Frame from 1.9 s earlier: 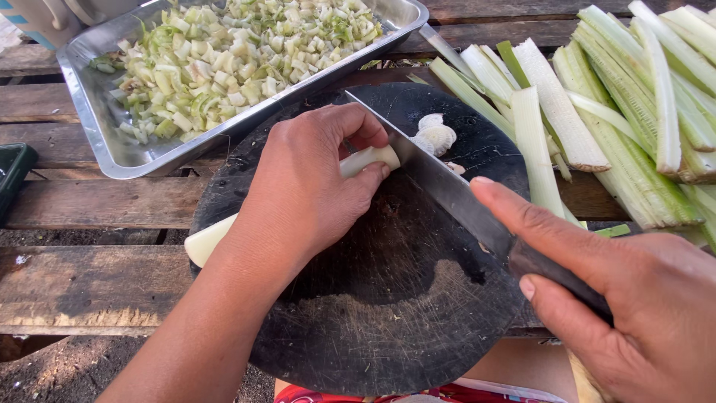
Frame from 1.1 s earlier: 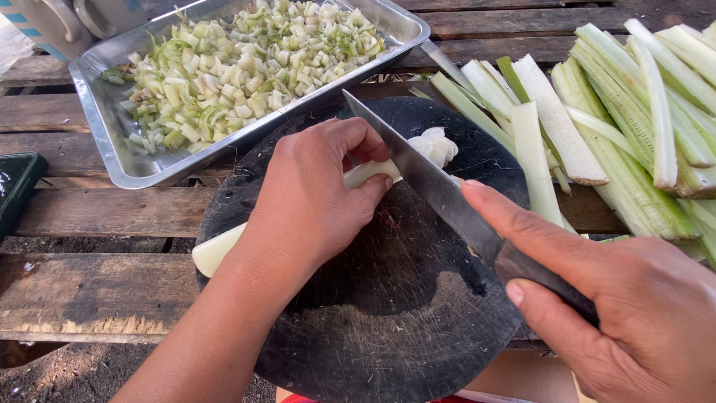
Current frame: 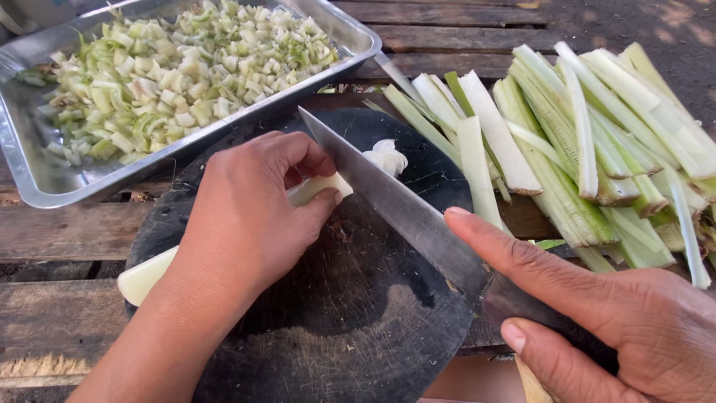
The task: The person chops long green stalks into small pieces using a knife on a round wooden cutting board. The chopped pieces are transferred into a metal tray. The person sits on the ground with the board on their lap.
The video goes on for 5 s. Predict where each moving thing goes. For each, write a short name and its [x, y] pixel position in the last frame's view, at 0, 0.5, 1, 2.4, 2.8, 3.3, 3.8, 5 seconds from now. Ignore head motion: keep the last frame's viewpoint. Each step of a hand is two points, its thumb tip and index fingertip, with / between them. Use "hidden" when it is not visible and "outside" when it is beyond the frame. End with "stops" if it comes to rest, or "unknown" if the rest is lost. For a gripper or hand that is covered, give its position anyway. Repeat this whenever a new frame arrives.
large kitchen knife with dark handle: [436, 241] [411, 233] [393, 223] [431, 247] [424, 245] [391, 224] [431, 241] [426, 229]
peeled pale round stalk: [313, 188] [309, 193] [310, 192] [307, 196] [311, 192] [306, 193] [307, 192] [328, 205]
left hand: [331, 197]/[322, 175] [333, 200]/[319, 181] [334, 197]/[323, 181] [329, 203]/[319, 182] [328, 200]/[320, 179] [329, 200]/[317, 176] [326, 203]/[314, 182] [336, 211]/[328, 195]
right hand: [505, 336]/[475, 238] [471, 324]/[440, 217] [444, 302]/[415, 210] [503, 331]/[452, 220] [464, 324]/[433, 216] [411, 281]/[376, 182] [496, 325]/[459, 222] [454, 264]/[427, 202]

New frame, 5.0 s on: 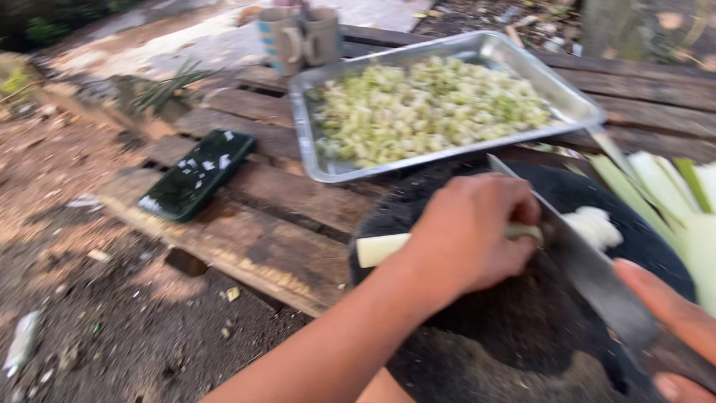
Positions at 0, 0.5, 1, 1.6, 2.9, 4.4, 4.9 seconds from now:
large kitchen knife with dark handle: [604, 291] [622, 270] [588, 276] [670, 249] [640, 290] [647, 296] [613, 287]
peeled pale round stalk: [519, 231] [532, 232] [509, 226] [511, 224] [515, 213] stops
left hand: [527, 239]/[522, 222] [539, 239]/[532, 220] [520, 236]/[516, 212] [523, 232]/[517, 210] [532, 227]/[534, 201] [534, 227]/[524, 203] [527, 231]/[521, 205]
right hand: [635, 342]/[614, 262] [627, 313]/[611, 244] [661, 382]/[633, 288] [690, 358]/[683, 257] outside outside/[702, 293] outside/[667, 285]

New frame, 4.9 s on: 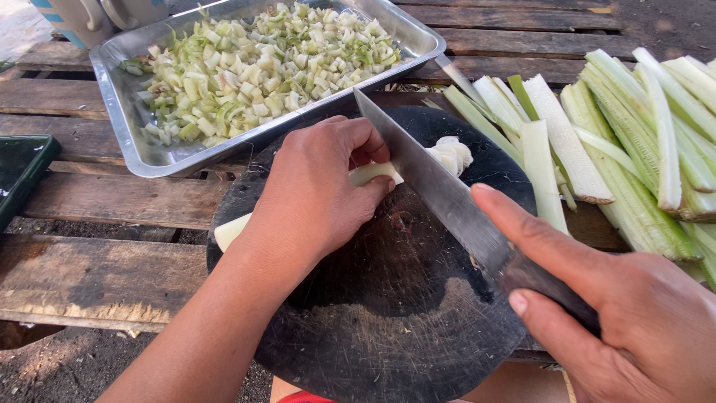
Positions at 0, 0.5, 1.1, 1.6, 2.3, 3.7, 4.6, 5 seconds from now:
large kitchen knife with dark handle: [468, 222] [448, 215] [491, 221] [466, 228] [487, 209] [492, 228] [465, 243] [486, 244]
right hand: [527, 308]/[505, 209] [501, 303]/[475, 204] [541, 298]/[515, 195] [522, 314]/[500, 218] [534, 273]/[507, 188] [540, 297]/[519, 218] [514, 322]/[482, 217] [559, 323]/[521, 220]

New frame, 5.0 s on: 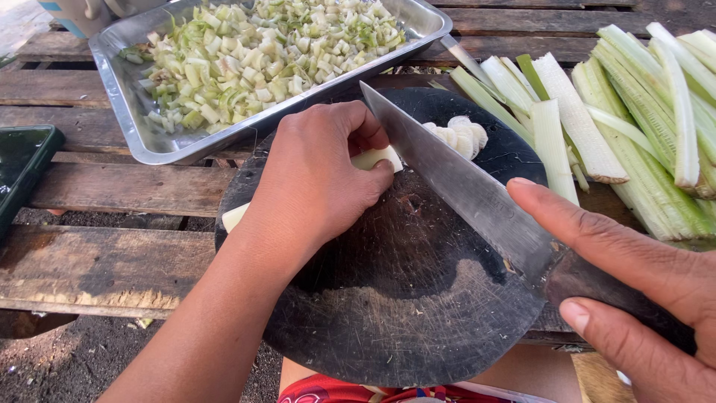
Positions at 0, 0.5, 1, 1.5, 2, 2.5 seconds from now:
large kitchen knife with dark handle: [501, 222] [454, 208] [498, 203] [481, 216] [464, 212] [504, 201]
right hand: [577, 300]/[538, 195] [500, 291]/[474, 186] [547, 267]/[526, 179] [537, 292]/[505, 185] [515, 299]/[486, 191] [557, 262]/[535, 175]

